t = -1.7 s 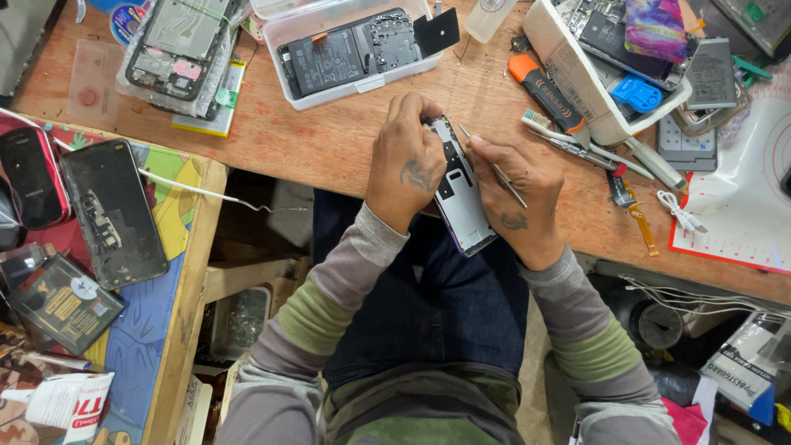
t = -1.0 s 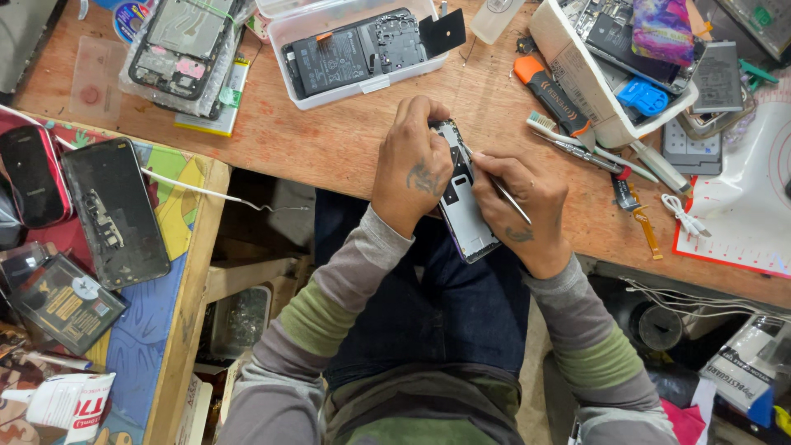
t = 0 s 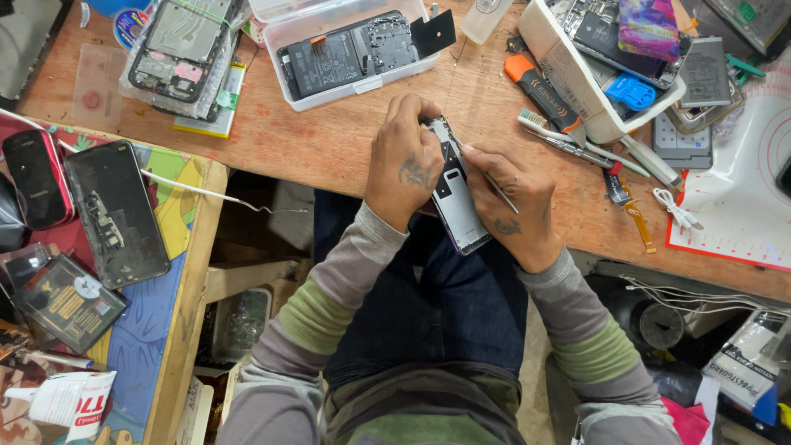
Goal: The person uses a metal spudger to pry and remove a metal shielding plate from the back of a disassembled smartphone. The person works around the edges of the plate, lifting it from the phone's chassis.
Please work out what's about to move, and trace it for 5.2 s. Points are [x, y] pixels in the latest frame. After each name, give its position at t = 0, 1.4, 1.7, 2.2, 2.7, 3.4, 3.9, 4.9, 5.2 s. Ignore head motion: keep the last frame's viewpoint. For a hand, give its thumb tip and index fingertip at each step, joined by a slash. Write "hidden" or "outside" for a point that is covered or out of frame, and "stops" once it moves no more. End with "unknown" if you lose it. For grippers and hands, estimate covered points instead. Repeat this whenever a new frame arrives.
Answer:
disassembled smartphone chassis with silver plate: [456, 185] [452, 183] [449, 182] [449, 183] [451, 180] [452, 179] [444, 177] stops
thin metal spudger: [487, 176] [506, 177] [489, 195] [490, 196] [500, 193] [511, 191] [513, 188] [469, 159] [471, 152]
left hand: [423, 131]/[430, 114] [426, 134]/[434, 123] [452, 137]/[451, 129] [453, 124]/[449, 117] [452, 129]/[445, 128] [435, 129]/[436, 124] [407, 167]/[392, 129] [440, 142]/[421, 106] [440, 143]/[418, 106]
right hand: [468, 163]/[468, 147] [481, 164]/[487, 148] [473, 184]/[477, 168] [472, 186]/[475, 170] [481, 177]/[488, 163] [487, 175]/[496, 160] [488, 175]/[491, 160] [459, 151]/[448, 126] [460, 145]/[453, 125]

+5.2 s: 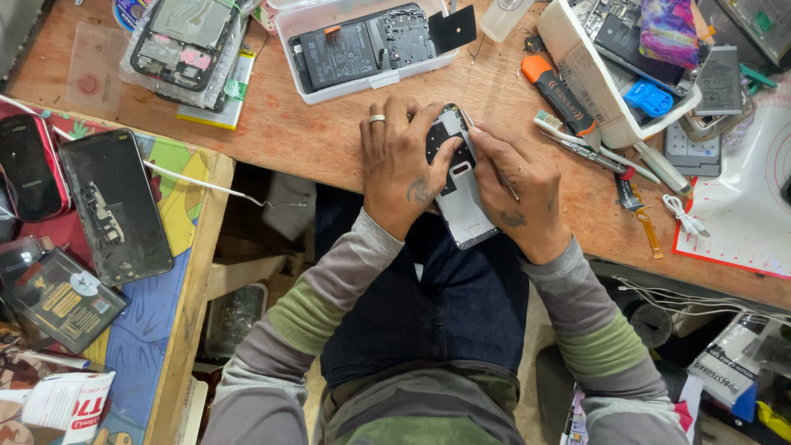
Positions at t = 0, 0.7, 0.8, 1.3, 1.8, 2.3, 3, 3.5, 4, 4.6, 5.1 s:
disassembled smartphone chassis with silver plate: [460, 177] [460, 178] [465, 177] [462, 177] [460, 178] [463, 176] [465, 178] [437, 188] [420, 181] stops
thin metal spudger: [491, 157] [501, 146] [506, 138] [502, 150] [495, 154] [512, 126] [522, 157] [502, 191] [522, 189] stops
left hand: [457, 145]/[437, 106] [457, 146]/[439, 106] [458, 145]/[440, 105] [458, 144]/[439, 105] [458, 147]/[440, 106] [458, 145]/[439, 105] [451, 161]/[438, 164] [456, 178]/[414, 119] [466, 193]/[428, 115] stops
right hand: [479, 149]/[475, 128] [485, 139]/[480, 120] [486, 133]/[482, 116] [486, 140]/[483, 126] [481, 142]/[475, 125] [492, 121]/[482, 108] [512, 156]/[500, 149] [483, 183]/[479, 166] [509, 174]/[504, 164] [501, 179]/[496, 161] [508, 179]/[503, 167]

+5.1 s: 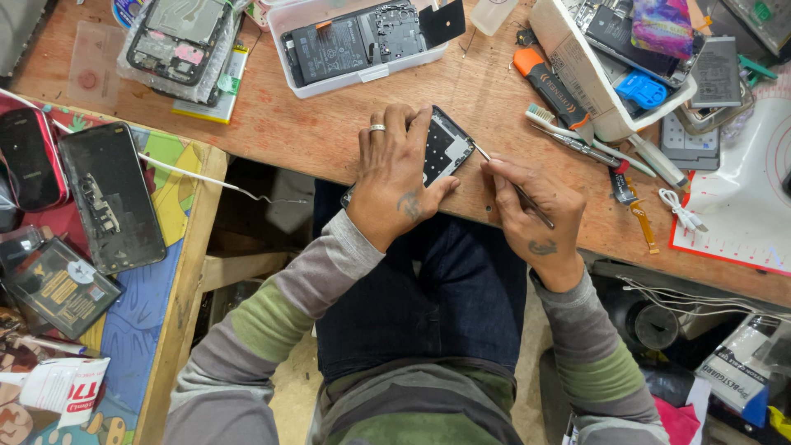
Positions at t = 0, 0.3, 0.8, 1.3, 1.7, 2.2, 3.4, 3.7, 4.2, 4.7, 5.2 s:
thin metal spudger: [513, 184] [513, 185] [512, 184] [513, 183] [507, 179] [513, 182] [531, 169] [531, 170] [523, 172] [512, 181] [497, 159]
left hand: [455, 184]/[424, 107] [455, 184]/[425, 106] [455, 185]/[427, 106] [455, 183]/[425, 107] [454, 186]/[428, 108] [454, 186]/[427, 109] [471, 145]/[478, 124] [473, 129]/[467, 126] [459, 127]/[460, 121] [414, 110]/[406, 93] [452, 181]/[421, 114]
right hand: [500, 172]/[494, 159] [499, 172]/[497, 159] [500, 170]/[496, 160] [495, 173]/[490, 160] [495, 171]/[486, 153] [498, 173]/[494, 158] [514, 162]/[512, 144] [514, 162]/[512, 144] [505, 164]/[506, 145] [490, 172]/[493, 152] [476, 146]/[475, 131]

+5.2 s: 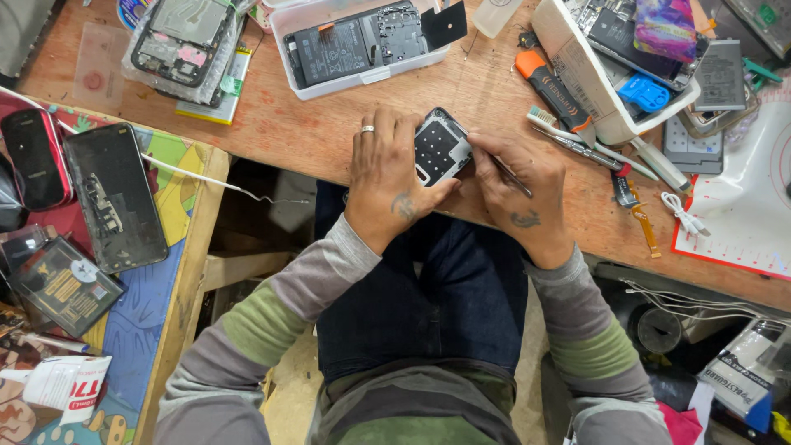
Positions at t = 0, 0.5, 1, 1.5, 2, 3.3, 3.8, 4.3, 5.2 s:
thin metal spudger: [498, 162] [497, 161] [501, 152] [504, 146] [493, 146] [490, 145] [494, 144] [490, 145] [498, 133]
right hand: [477, 148]/[476, 134] [476, 144]/[474, 131] [477, 137]/[473, 121] [481, 135]/[478, 120] [471, 138]/[469, 121] [471, 139]/[467, 121] [473, 135]/[468, 119] [469, 138]/[464, 122] [476, 127]/[471, 115]

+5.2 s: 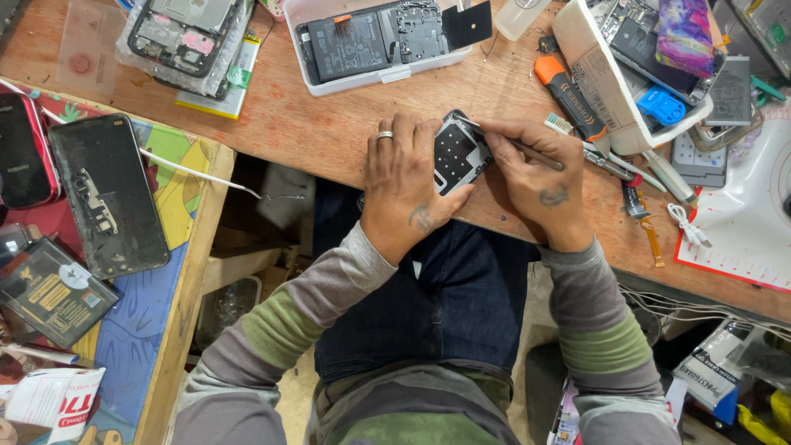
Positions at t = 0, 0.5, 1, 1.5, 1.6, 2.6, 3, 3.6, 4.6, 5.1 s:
thin metal spudger: [513, 142] [516, 142] [504, 154] [503, 154] [503, 155] [501, 154] [500, 155] [510, 150] [517, 161] [513, 154]
left hand: [470, 188]/[437, 125] [469, 190]/[435, 126] [467, 187]/[434, 123] [466, 188]/[434, 128] [467, 188]/[434, 127] [467, 188]/[434, 125] [467, 188]/[434, 125] [468, 186]/[435, 126] [455, 167]/[430, 127] [463, 188]/[434, 130]
right hand: [491, 134]/[485, 122] [494, 134]/[490, 122] [486, 150]/[478, 130] [485, 152]/[477, 132] [484, 151]/[476, 132] [481, 147]/[474, 129] [480, 147]/[474, 129] [490, 139]/[488, 125] [494, 148]/[492, 134] [488, 142]/[487, 123]

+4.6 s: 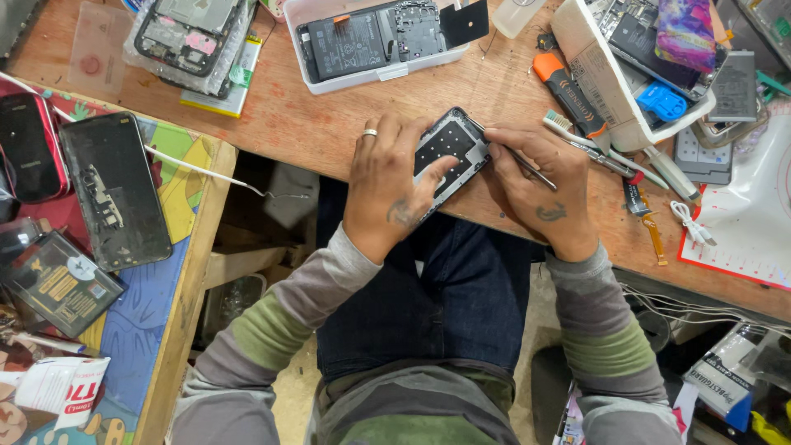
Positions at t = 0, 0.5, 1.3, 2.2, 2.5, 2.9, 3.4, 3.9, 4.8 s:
disassembled smartphone chassis with silver plate: [429, 171] [431, 172] [434, 174] [444, 175] [448, 161] stops
thin metal spudger: [517, 157] [512, 149] [513, 148] [547, 161] [533, 205] [541, 221] [522, 231] [522, 231] [505, 200]
left hand: [453, 163]/[429, 123] [462, 184]/[433, 127] [438, 226]/[406, 140] [403, 202]/[406, 112] [407, 155]/[415, 87] [471, 201]/[458, 149] stops
right hand: [493, 144]/[491, 130] [487, 138]/[485, 119] [492, 150]/[495, 123] [521, 159]/[520, 137] [500, 213]/[508, 181] [531, 221]/[531, 181] [509, 213]/[506, 195] [509, 213]/[507, 195] [491, 183]/[491, 163]

